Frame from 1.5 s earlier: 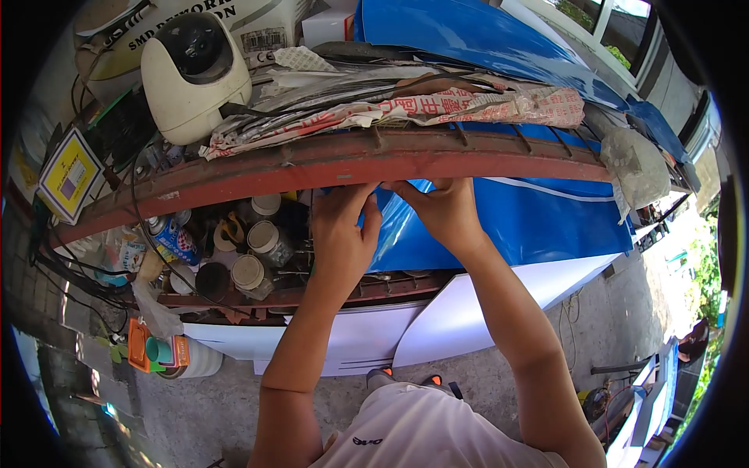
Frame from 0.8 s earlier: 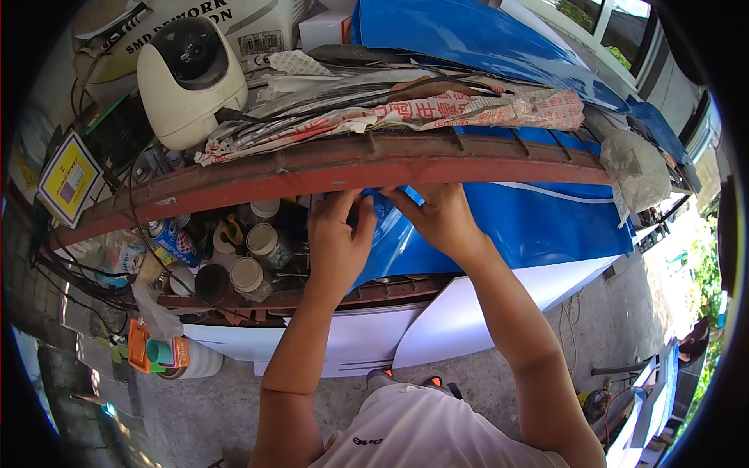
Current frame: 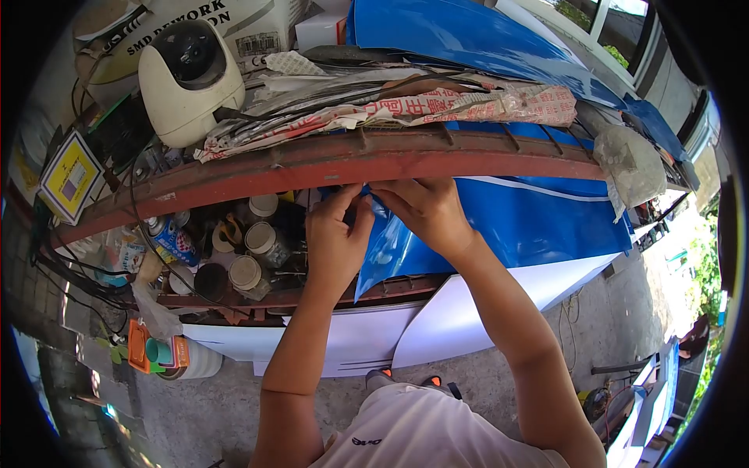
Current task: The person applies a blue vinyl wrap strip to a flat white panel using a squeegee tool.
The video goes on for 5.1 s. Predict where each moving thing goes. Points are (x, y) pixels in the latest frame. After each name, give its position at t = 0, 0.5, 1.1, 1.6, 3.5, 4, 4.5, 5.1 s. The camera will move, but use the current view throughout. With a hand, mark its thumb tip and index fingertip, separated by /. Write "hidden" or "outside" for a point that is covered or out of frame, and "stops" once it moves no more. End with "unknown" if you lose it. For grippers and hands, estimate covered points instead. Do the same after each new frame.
large blue vinyl sheet: (510, 225) (455, 227) (522, 228) (550, 233) (578, 260) (537, 193) (651, 290) (651, 290)
narrow blue vinyl strip: hidden (456, 186) (595, 220) (688, 258) (671, 373) (679, 391) hidden hidden
left hand: (367, 201)/(365, 180) (321, 181)/(317, 166) (505, 239)/(506, 205) (565, 227)/(555, 196) (606, 248)/(615, 232) (571, 164)/(566, 150) (672, 265)/(676, 252) unknown
right hand: (384, 193)/(377, 178) (476, 198)/(482, 192) (657, 249)/(655, 243) unknown

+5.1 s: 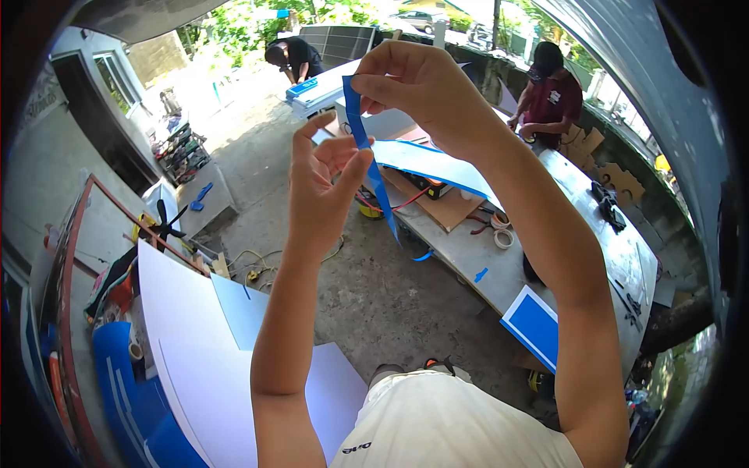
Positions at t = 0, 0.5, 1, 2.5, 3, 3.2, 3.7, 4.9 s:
narrow blue vinyl strip: (372, 170) (502, 164) (593, 307) (589, 353) (584, 357) (583, 357) (577, 354) (600, 361)
left hand: (371, 150)/(336, 118) (436, 253)/(437, 223) (463, 296)/(471, 277) (528, 292)/(529, 284) (526, 297)/(527, 288) (525, 297)/(524, 286) (526, 301)/(524, 287) (622, 383)/(627, 376)
right hand: (350, 88)/(352, 87) (583, 64)/(580, 61) (689, 313)/(692, 307) (620, 393)/(620, 395) (615, 394)/(615, 396) (615, 394)/(614, 396) (614, 397)/(612, 400) (622, 391)/(620, 393)

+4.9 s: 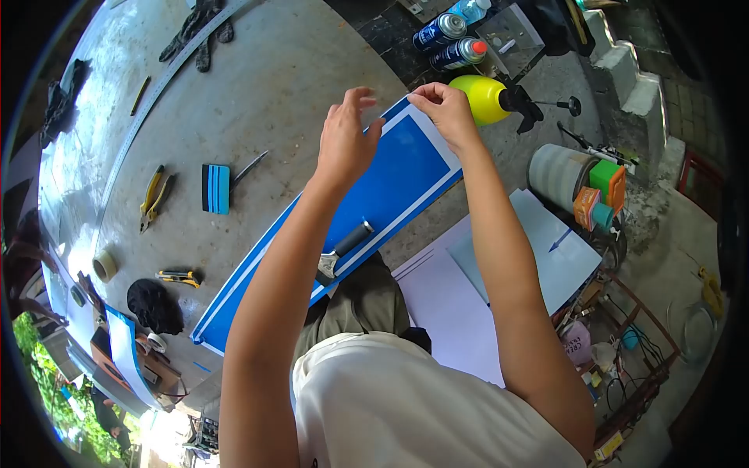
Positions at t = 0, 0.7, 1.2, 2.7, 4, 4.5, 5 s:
narrow blue vinyl strip: (284, 213) (310, 186) (316, 180) (324, 173) (309, 189) (290, 207) (290, 206)
left hand: (379, 120)/(369, 94) (388, 117)/(372, 101) (384, 117)/(370, 102) (387, 117)/(383, 107) (367, 129)/(352, 121) (350, 150)/(330, 144) (346, 155)/(339, 152)

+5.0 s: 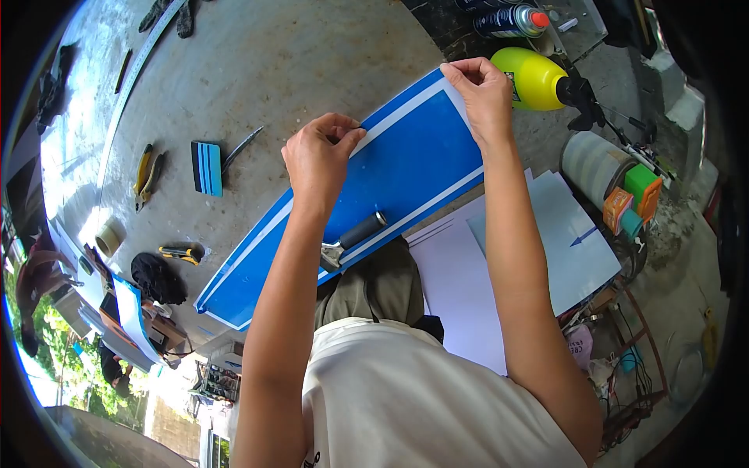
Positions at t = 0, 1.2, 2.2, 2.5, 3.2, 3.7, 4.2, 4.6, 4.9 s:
metal squeegee with black handle: (344, 243) (344, 243) (449, 169) (407, 148) (451, 109) (422, 141) (499, 79) (403, 139) (402, 142)
right hand: (442, 67)/(449, 69) (450, 80)/(461, 76) (483, 187)/(467, 170) (440, 155)/(404, 134) (487, 115)/(453, 93) (456, 144)/(416, 124) (536, 84)/(504, 59) (424, 135)/(391, 120) (426, 136)/(392, 122)

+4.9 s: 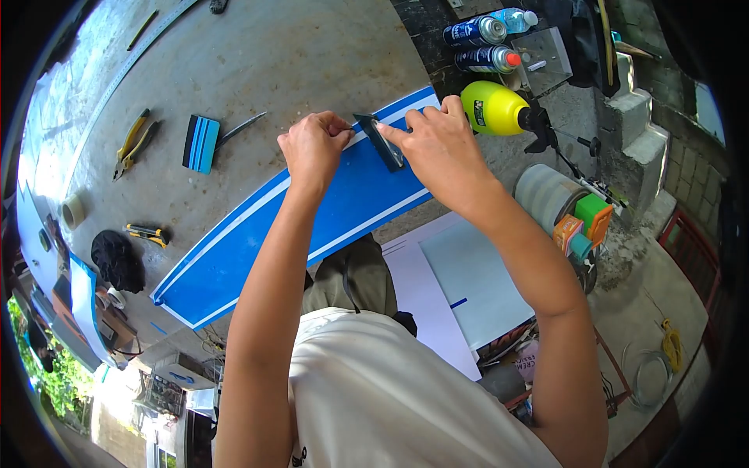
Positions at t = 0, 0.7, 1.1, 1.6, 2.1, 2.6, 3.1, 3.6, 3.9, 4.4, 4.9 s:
narrow blue vinyl strip: (283, 174) (283, 174) (279, 177) (301, 160) (271, 183) (257, 197) (252, 199) (252, 199) (252, 199) (247, 203) hidden
metal squeegee with black handle: (389, 143) (395, 142) (475, 117) (334, 220) (337, 214) (337, 214) (337, 214) (337, 214) (337, 214) (336, 214) (405, 135)
left hand: (348, 133)/(341, 129) (350, 133)/(341, 128) (347, 135)/(338, 130) (303, 162)/(295, 149) (265, 191)/(258, 181) (245, 209)/(240, 201) (238, 210)/(236, 202) stops
right hand: (412, 138)/(385, 124) (416, 134)/(392, 124) (498, 139)/(483, 110) (356, 223)/(336, 207) (372, 134)/(379, 135) (358, 129)/(377, 131) (356, 128)/(376, 132) (355, 127)/(377, 130) (355, 126)/(378, 130) (348, 222)/(338, 200) (427, 151)/(417, 129)

